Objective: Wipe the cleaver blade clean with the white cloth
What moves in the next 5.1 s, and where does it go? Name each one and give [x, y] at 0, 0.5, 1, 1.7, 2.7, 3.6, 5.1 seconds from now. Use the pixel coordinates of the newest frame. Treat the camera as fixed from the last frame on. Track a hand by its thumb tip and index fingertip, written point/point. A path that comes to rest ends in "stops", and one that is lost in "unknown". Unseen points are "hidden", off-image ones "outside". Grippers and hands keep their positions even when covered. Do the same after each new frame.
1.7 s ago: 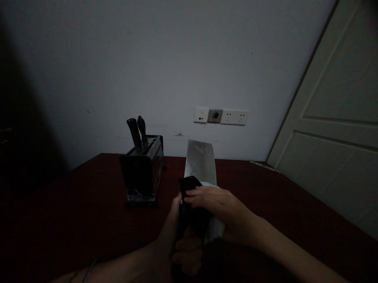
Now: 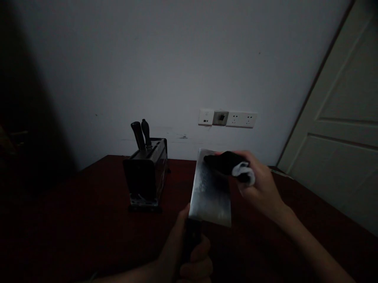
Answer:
steel cleaver with black handle: [208, 203] [205, 201] [204, 180] [206, 180] [209, 180] [207, 185] [217, 172]
black and white cloth: [232, 165] [224, 187] [216, 222] [217, 230] [215, 237] [229, 230] [234, 229]
left hand: [197, 212]/[190, 260] [195, 208]/[189, 253] [191, 202]/[188, 247] [193, 206]/[187, 254] [190, 207]/[193, 252] [197, 209]/[190, 264] [201, 196]/[203, 247]
right hand: [235, 176]/[223, 156] [227, 192]/[216, 181] [217, 227]/[196, 212] [213, 232]/[196, 219] [212, 236]/[197, 225] [233, 232]/[214, 222] [228, 214]/[212, 211]

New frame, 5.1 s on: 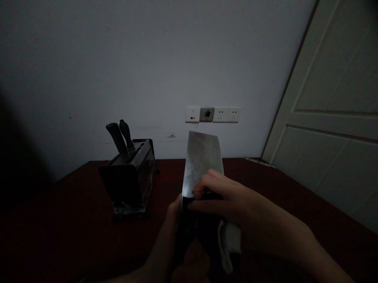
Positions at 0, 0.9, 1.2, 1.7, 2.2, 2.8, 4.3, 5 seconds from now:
steel cleaver with black handle: [200, 173] [203, 170] [206, 172] [205, 174] [203, 171] [198, 182] [198, 168] [194, 170]
black and white cloth: [216, 234] [222, 244] [223, 245] [226, 243] [216, 244] [253, 209] [261, 177] [255, 175]
left hand: [185, 200]/[186, 258] [187, 198]/[195, 248] [187, 199]/[202, 231] [185, 201]/[204, 231] [186, 196]/[207, 236] [187, 197]/[180, 260] [191, 196]/[200, 214] [192, 191]/[194, 207]
right hand: [211, 218]/[194, 218] [197, 212]/[200, 214] [202, 214]/[206, 216] [209, 222]/[206, 227] [196, 208]/[204, 216] [237, 202]/[210, 186] [240, 181]/[226, 167] [237, 182]/[225, 166]

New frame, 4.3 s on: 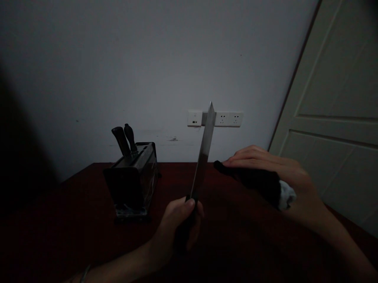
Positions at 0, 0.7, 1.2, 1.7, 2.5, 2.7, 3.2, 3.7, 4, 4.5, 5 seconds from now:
steel cleaver with black handle: [200, 171] [196, 174] [197, 170] [192, 173] [194, 173] [192, 173] [193, 177] stops
black and white cloth: [262, 182] [256, 179] [253, 178] [253, 179] [240, 191] [231, 194] [222, 202] [217, 214] [221, 215] [219, 217] [236, 196]
left hand: [192, 199]/[202, 218] [194, 195]/[196, 211] [198, 197]/[195, 212] [200, 197]/[199, 215] [204, 202]/[202, 211] [206, 206]/[201, 211] [210, 213]/[204, 218] [210, 216]/[205, 222] [208, 214]/[203, 220] [206, 214]/[201, 220] [210, 215]/[201, 219]
right hand: [242, 186]/[228, 171] [238, 187]/[226, 170] [236, 185]/[224, 170] [236, 185]/[223, 170] [231, 191]/[213, 182] [229, 191]/[209, 185] [229, 198]/[201, 193] [213, 204]/[201, 209] [215, 206]/[207, 210] [215, 208]/[205, 210] [223, 190]/[208, 186]

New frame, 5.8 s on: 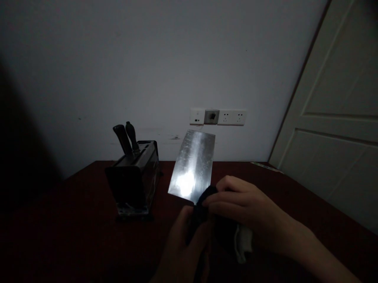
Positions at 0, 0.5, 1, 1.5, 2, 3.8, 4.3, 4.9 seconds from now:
black and white cloth: [229, 230] [235, 236] [231, 242] [231, 242] [233, 237] [237, 254] [235, 253] [239, 241]
right hand: [215, 213]/[206, 215] [217, 216]/[208, 221] [214, 222]/[207, 226] [215, 215]/[202, 217] [218, 216]/[206, 219] [218, 230]/[213, 237] [216, 234]/[216, 242] [226, 228]/[222, 231]

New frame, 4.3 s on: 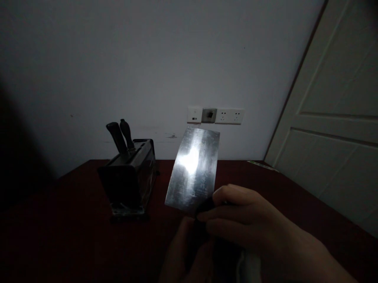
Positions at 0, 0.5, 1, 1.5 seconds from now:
black and white cloth: [233, 255] [236, 242] [232, 191] hidden
right hand: [213, 236]/[213, 244] [223, 229]/[219, 232] [234, 195]/[217, 190] unknown

